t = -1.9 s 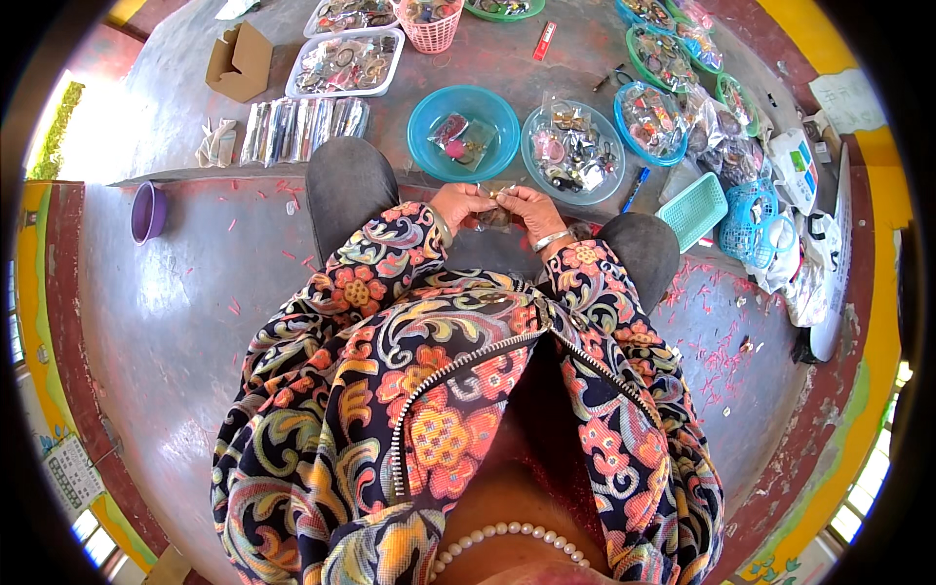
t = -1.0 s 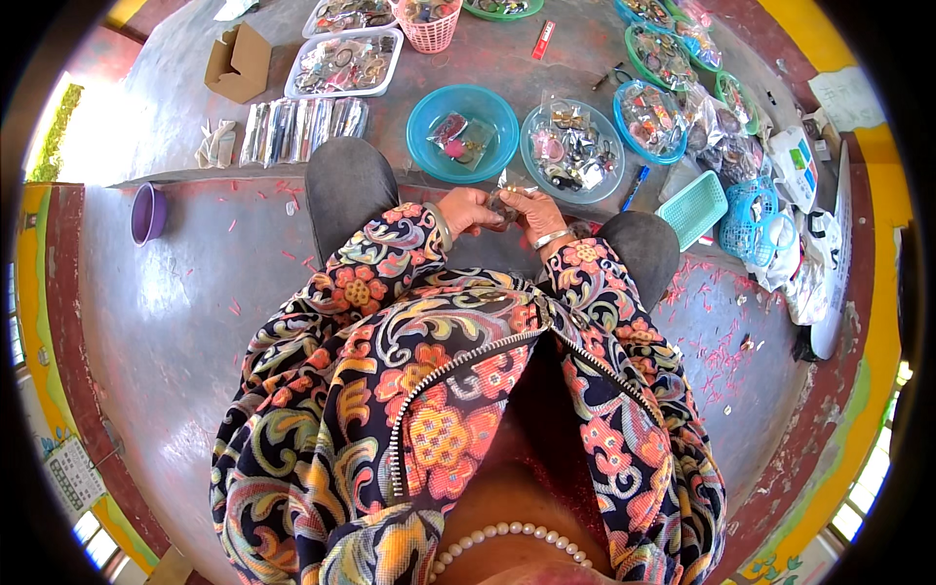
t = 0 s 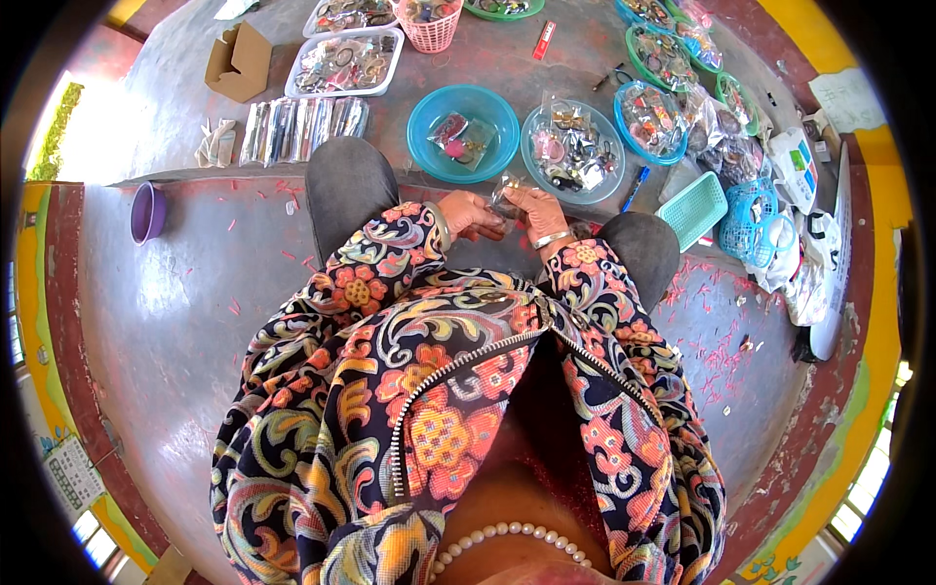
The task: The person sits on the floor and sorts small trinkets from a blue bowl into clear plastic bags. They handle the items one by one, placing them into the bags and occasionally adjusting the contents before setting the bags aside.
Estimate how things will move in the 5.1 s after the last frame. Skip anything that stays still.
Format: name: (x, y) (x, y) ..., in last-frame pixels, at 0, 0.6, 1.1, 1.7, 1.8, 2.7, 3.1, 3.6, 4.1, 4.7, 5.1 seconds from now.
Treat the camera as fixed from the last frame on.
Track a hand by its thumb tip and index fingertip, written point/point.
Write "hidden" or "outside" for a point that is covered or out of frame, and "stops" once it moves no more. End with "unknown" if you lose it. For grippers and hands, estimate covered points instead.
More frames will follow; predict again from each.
clear bag with grey-green hair accessory: (505, 199) (507, 191) (502, 196) (475, 150) (473, 150) (474, 141) stops
clear bag with black hair accessory: hidden hidden hidden hidden hidden (569, 168) (564, 156) (511, 185) (500, 188) (500, 200) (498, 199)
left hand: (498, 220)/(501, 218) (496, 198)/(497, 198) (489, 191)/(491, 193) (467, 149)/(468, 147) (462, 141)/(464, 140) (464, 201)/(471, 205) (467, 196)/(472, 202) (482, 186)/(487, 187) (480, 195)/(484, 192) stops
right hand: (511, 191)/(507, 191) (526, 179)/(520, 183) (517, 184)/(514, 186) (536, 175)/(519, 182) (534, 176)/(519, 183) (568, 178)/(569, 177) (567, 172)/(569, 171) (514, 195)/(516, 192) (510, 191)/(508, 187) stops

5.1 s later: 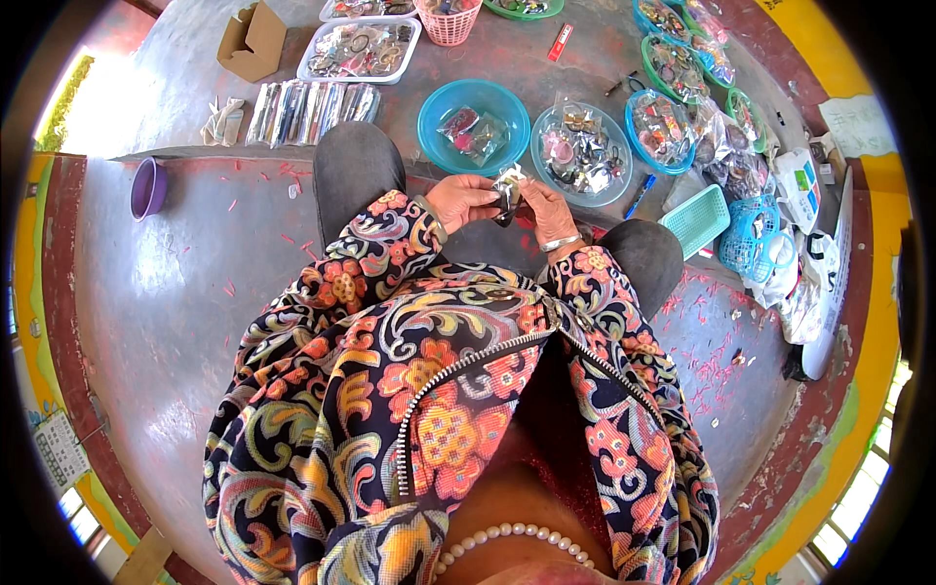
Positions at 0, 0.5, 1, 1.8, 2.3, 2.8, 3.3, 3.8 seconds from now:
left hand: (492, 194)/(500, 189) (496, 196)/(500, 189) (500, 206)/(503, 197) (491, 184)/(490, 172) (499, 195)/(496, 186) (492, 200)/(490, 192) (491, 185)/(497, 182) (485, 184)/(490, 182)
right hand: (524, 184)/(513, 183) (510, 196)/(507, 185) (514, 195)/(510, 184) (520, 191)/(518, 181) (509, 208)/(508, 188) (507, 201)/(508, 195) stops

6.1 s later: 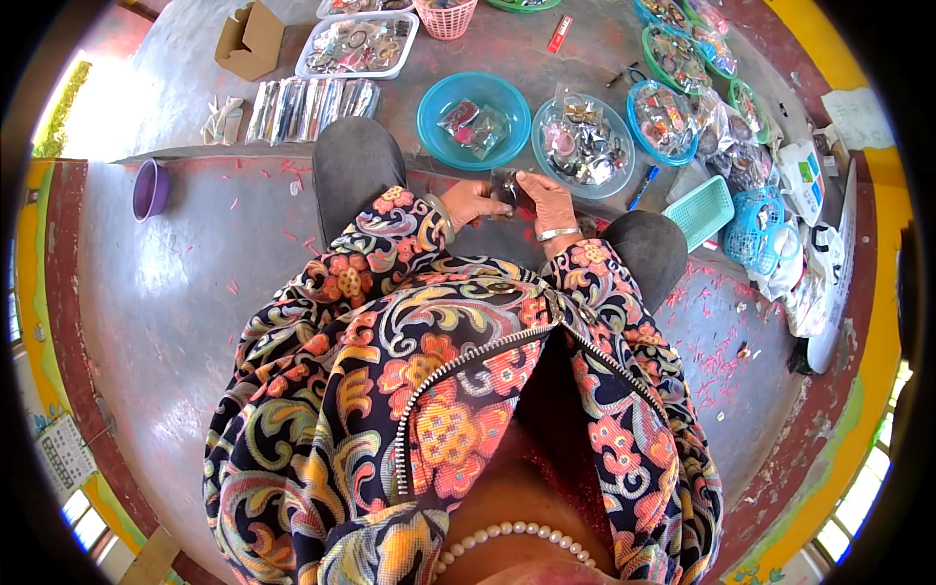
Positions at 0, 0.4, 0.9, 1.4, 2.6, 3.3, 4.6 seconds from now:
clear bag with black hair accessory: (505, 189) (503, 186) (503, 186) (501, 188) (507, 181) (474, 119) (474, 113)
left hand: (507, 208)/(507, 203) (504, 202)/(506, 194) (501, 204)/(501, 195) (502, 207)/(498, 203) (498, 192)/(502, 185) (477, 134)/(479, 133) (480, 189)/(484, 197)
right hand: (522, 175)/(519, 176) (525, 174)/(519, 177) (526, 174)/(519, 179) (518, 180)/(512, 182) (517, 181)/(515, 182) (532, 173)/(521, 176) (566, 151)/(576, 146)

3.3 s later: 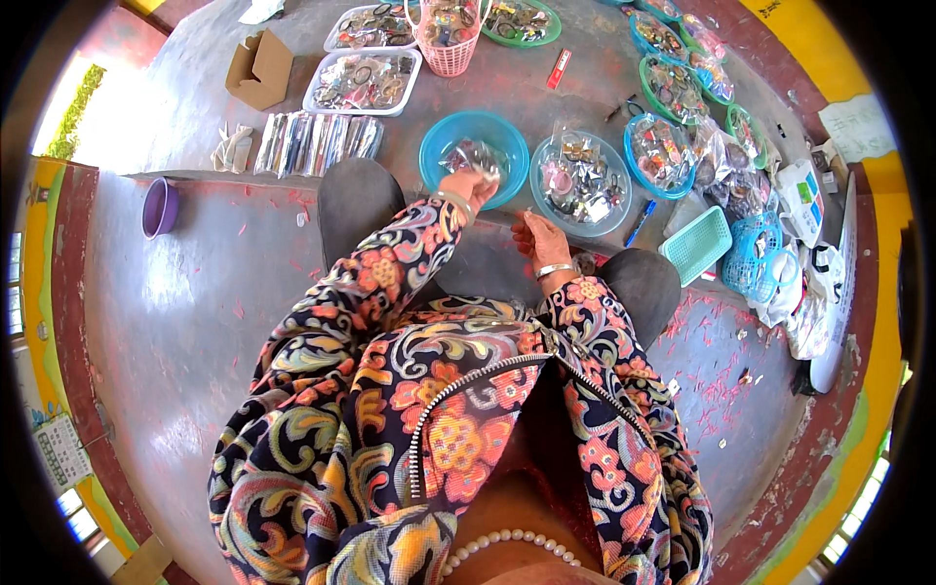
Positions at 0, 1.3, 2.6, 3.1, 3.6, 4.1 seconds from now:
clear bag with pink hair tie: (557, 178) (559, 182) (503, 191) (494, 219) (496, 236) (497, 236)
left hand: (477, 174)/(480, 173) (478, 230)/(483, 237) (469, 181)/(482, 195) (480, 207)/(487, 208) (489, 220)/(494, 223) (491, 223)/(494, 225)
right hand: (529, 214)/(519, 216) (565, 189)/(575, 184) (522, 208)/(513, 209) (517, 224)/(511, 229) (513, 222)/(509, 218) (513, 221)/(506, 220)

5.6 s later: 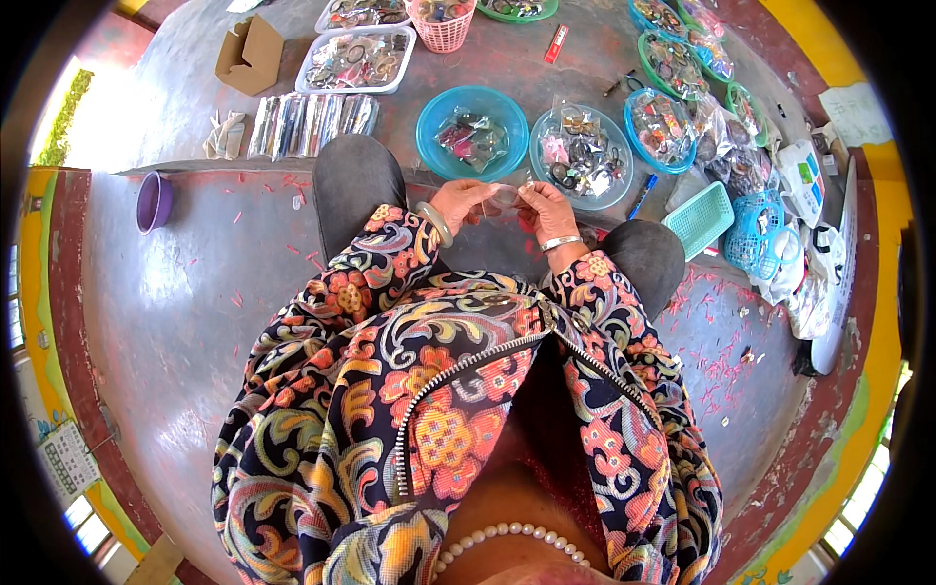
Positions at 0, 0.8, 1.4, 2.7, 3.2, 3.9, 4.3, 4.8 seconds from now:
clear bag with pink hair tie: (500, 202) (498, 201) (500, 199) (491, 134) stops
left hand: (492, 184)/(495, 194) (490, 184)/(491, 191) (500, 202)/(503, 201) (476, 144)/(477, 148) (476, 143)/(482, 148) (480, 203)/(485, 210) stops
right hand: (525, 188)/(525, 188) (520, 190)/(520, 194) (523, 186)/(523, 192) (534, 183)/(526, 186) (531, 191)/(524, 195) (568, 140)/(572, 124) (581, 133)/(582, 135) (584, 127)/(582, 132)

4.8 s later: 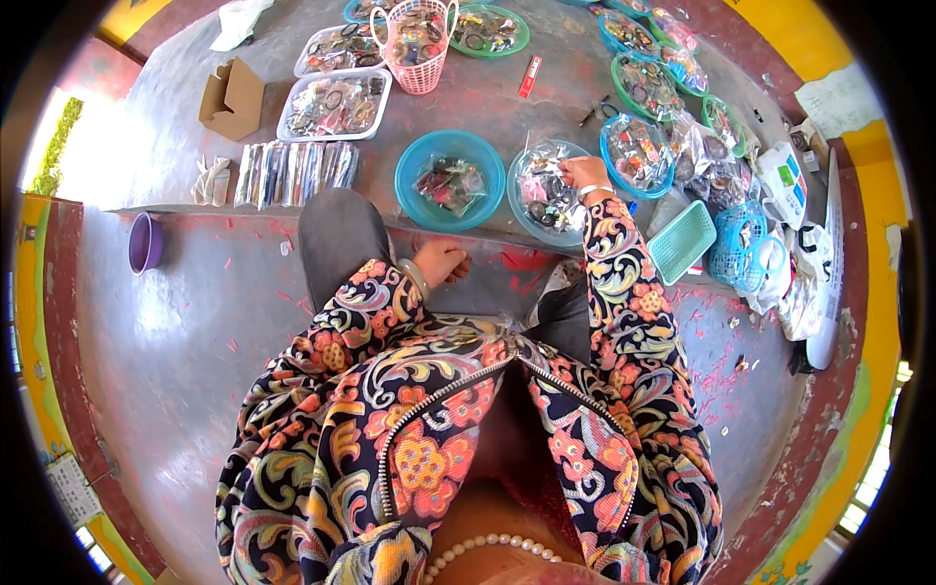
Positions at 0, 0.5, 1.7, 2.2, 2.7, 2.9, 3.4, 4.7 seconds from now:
clear bag with brown bow: (547, 161) (470, 244) (481, 251) stops
left hand: (463, 252)/(467, 258) (450, 215)/(464, 226) (462, 231)/(468, 233) (459, 230)/(462, 231) (461, 230)/(464, 231) (460, 231)/(464, 228) (465, 246)/(469, 236) (473, 253)/(476, 249)
right hand: (561, 162)/(559, 167) (515, 242)/(504, 242) (513, 229)/(500, 234) (508, 233)/(498, 234) (500, 241)/(492, 235) (504, 239)/(496, 235) (502, 238)/(497, 237) (495, 245)/(491, 244)

